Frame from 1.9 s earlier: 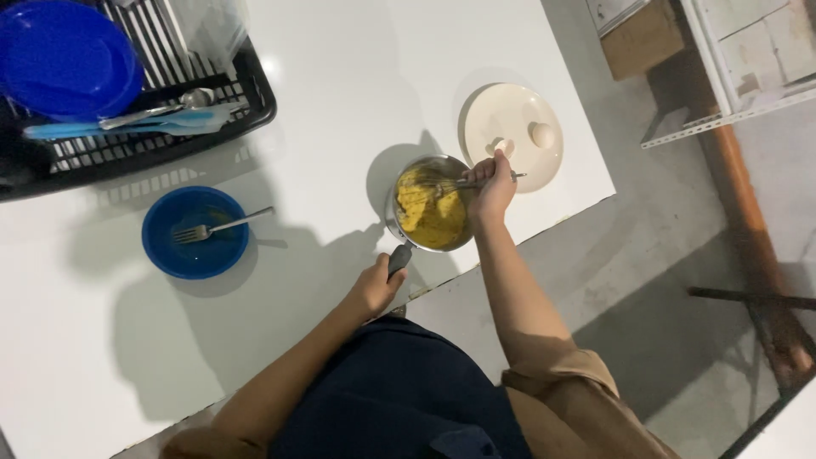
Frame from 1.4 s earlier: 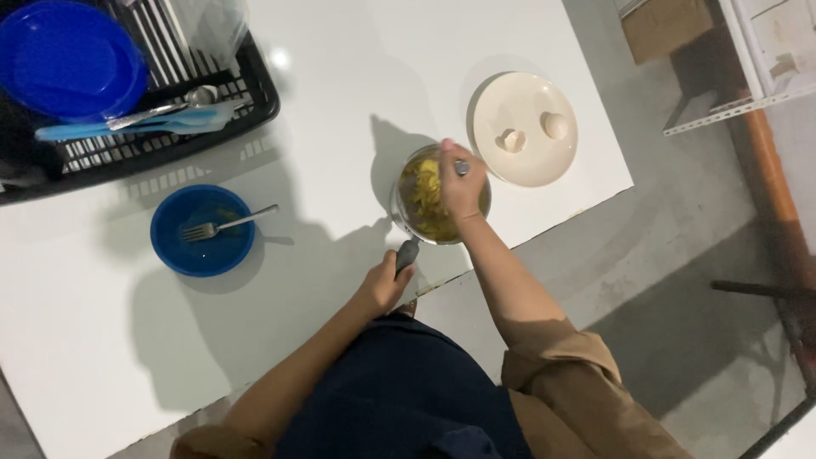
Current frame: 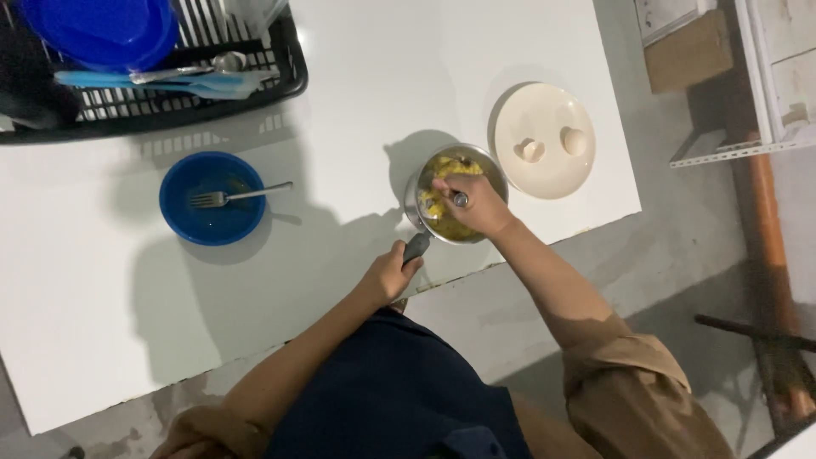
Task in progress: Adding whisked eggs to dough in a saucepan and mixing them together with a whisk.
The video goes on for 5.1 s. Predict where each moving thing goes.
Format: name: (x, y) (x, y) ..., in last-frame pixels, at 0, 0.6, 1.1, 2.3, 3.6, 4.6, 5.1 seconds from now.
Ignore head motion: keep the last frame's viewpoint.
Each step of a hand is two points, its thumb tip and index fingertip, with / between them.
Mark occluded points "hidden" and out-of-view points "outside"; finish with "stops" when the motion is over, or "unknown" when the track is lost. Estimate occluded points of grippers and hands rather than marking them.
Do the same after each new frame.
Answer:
metal whisk: (455, 196) (499, 191) (505, 196) (488, 190) (485, 205) (503, 190) (516, 186)
right hand: (437, 191)/(446, 193) (554, 165)/(531, 180) (558, 163)/(529, 182) (508, 146)/(500, 175) (514, 169)/(495, 199) (530, 149)/(526, 175) (627, 144)/(575, 167)

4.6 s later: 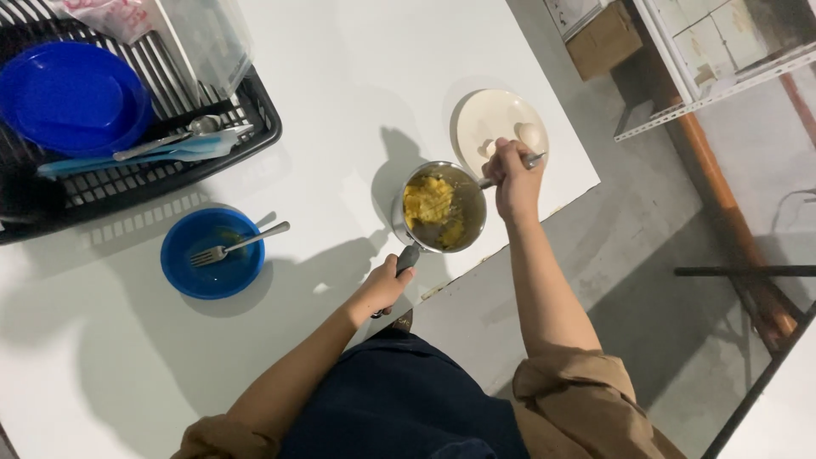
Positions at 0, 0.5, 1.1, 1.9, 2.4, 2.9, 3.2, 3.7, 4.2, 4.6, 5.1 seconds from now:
steel saucepan with dark handle: (441, 207) (442, 208) (443, 207) (443, 207) (442, 209) (443, 208) (444, 224) (444, 207) stops
metal whisk: (485, 182) (496, 175) (508, 176) (482, 180) (493, 172) (480, 188) (491, 217) (487, 207) (479, 210) (491, 215) (474, 213)
right hand: (500, 142)/(502, 165) (579, 120)/(542, 148) (603, 140)/(558, 168) (525, 140)/(512, 168) (556, 116)/(534, 155) (514, 139)/(508, 166) (511, 167)/(506, 198) (508, 175)/(501, 208) (498, 187)/(488, 213) (507, 194)/(495, 219) (489, 193)/(481, 218)

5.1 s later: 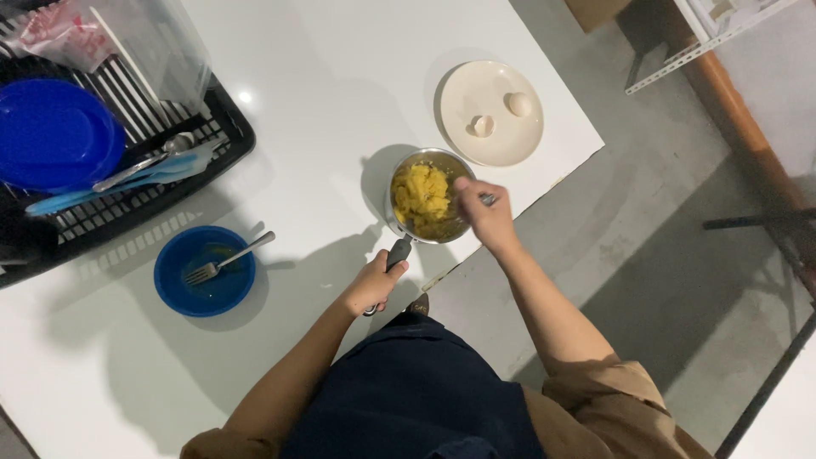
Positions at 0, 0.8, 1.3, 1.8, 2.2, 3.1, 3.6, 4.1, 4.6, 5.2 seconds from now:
steel saucepan with dark handle: (432, 195) (435, 195) (441, 191) (445, 176) (431, 161) stops
metal whisk: (459, 199) (486, 202) (473, 178) (409, 114) stops
small blue bowl: (204, 270) (204, 270) (204, 270) (204, 270) (204, 270) (210, 272) (230, 270) (355, 284) (376, 283) (376, 283)
white egg / its shell: (518, 103) (518, 103) (518, 103) (518, 103) (518, 98) (500, 165) (408, 281) (494, 243) (474, 258) (469, 258)
left hand: (407, 263)/(395, 269) (410, 264)/(400, 270) (418, 264)/(407, 269) (442, 252)/(433, 261) (430, 252)/(426, 255) (196, 310)/(163, 322) (220, 302)/(197, 288) (337, 310)/(316, 295) (339, 320)/(315, 309) (336, 321)/(313, 307)
right hand: (472, 177)/(467, 204) (519, 155)/(513, 189) (526, 146)/(520, 161) (519, 147)/(509, 133) (510, 119)/(514, 89) (494, 162)/(482, 152) (400, 292)/(400, 273) (477, 247)/(489, 230) (464, 263)/(477, 242) (457, 251)/(466, 237)

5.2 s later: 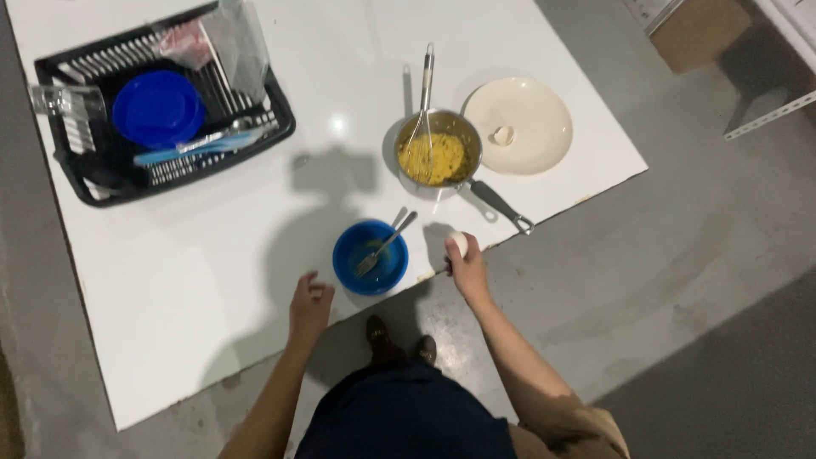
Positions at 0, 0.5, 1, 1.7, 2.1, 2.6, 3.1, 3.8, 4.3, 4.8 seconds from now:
white egg / its shell: (456, 244) (382, 256) (371, 244) (369, 256) (369, 253) (370, 251) (358, 228) (362, 258) (355, 245) (377, 242)
left hand: (331, 287)/(316, 272) (380, 266)/(380, 235) (373, 255)/(366, 238) (372, 264)/(365, 251) (372, 264)/(367, 251) (371, 259)/(364, 245) (343, 247)/(351, 219) (351, 272)/(354, 245) (348, 264)/(345, 240) (382, 256)/(369, 228)
right hand: (450, 239)/(464, 229) (386, 234)/(379, 250) (380, 255)/(374, 236) (377, 265)/(371, 247) (374, 264)/(375, 247) (380, 261)/(375, 243) (377, 245)/(364, 218) (387, 265)/(380, 239) (377, 242)/(371, 226) (395, 246)/(379, 229)

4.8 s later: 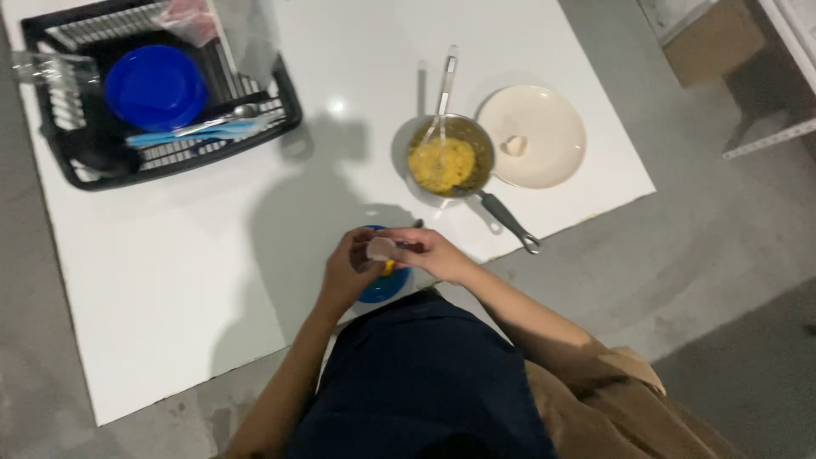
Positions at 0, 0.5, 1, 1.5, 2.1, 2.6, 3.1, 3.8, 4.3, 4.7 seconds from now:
metal fork: (416, 224) (416, 224) (416, 224) (416, 224) (416, 224) (416, 224) (385, 263) (387, 279) (381, 285) (386, 287)
white egg / its shell: (380, 249) (374, 248) (369, 254) (375, 247) (554, 139) (537, 151) (523, 161) stops
left hand: (383, 263)/(371, 233) (370, 268)/(361, 239) (365, 274)/(363, 260) (370, 273)/(372, 259) (336, 281)/(323, 269) (343, 281)/(318, 275) (357, 289)/(342, 272) (348, 274)/(350, 254) stops
right hand: (397, 254)/(382, 234) (389, 263)/(370, 259) (386, 267)/(369, 267) (388, 258)/(368, 263) (549, 132)/(550, 124) (507, 145)/(502, 130) (411, 258)/(410, 245) (407, 294)/(410, 289) (397, 297)/(403, 295) (401, 298)/(407, 297)

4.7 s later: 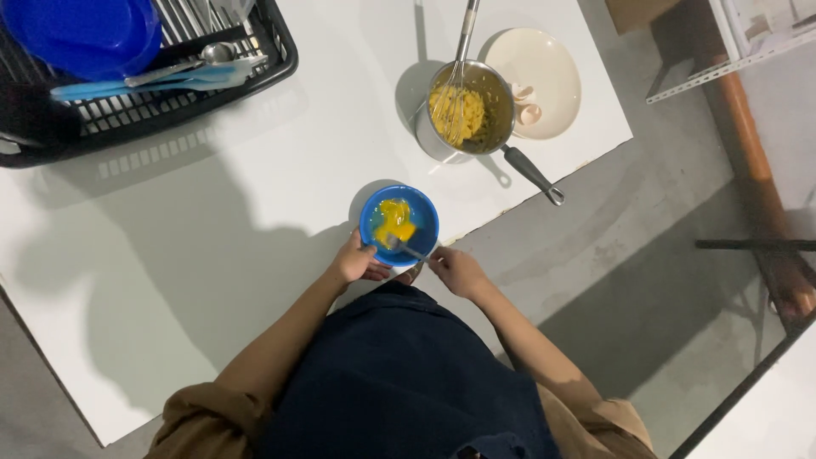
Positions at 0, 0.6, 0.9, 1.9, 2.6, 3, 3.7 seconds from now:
metal fork: (413, 252) (417, 250) (424, 229) (408, 249) (421, 239) (422, 247) (424, 230)
left hand: (371, 246)/(365, 225) (372, 243)/(370, 229) (369, 243)/(368, 231) (367, 245)/(364, 229) (362, 226)/(362, 222) (380, 251)/(382, 250) (371, 243)/(371, 241)
right hand: (432, 262)/(435, 259) (426, 260)/(431, 265) (433, 252)/(433, 255) (424, 261)/(424, 263) (437, 258)/(440, 262) (434, 257)/(436, 261) (436, 243)/(434, 246)

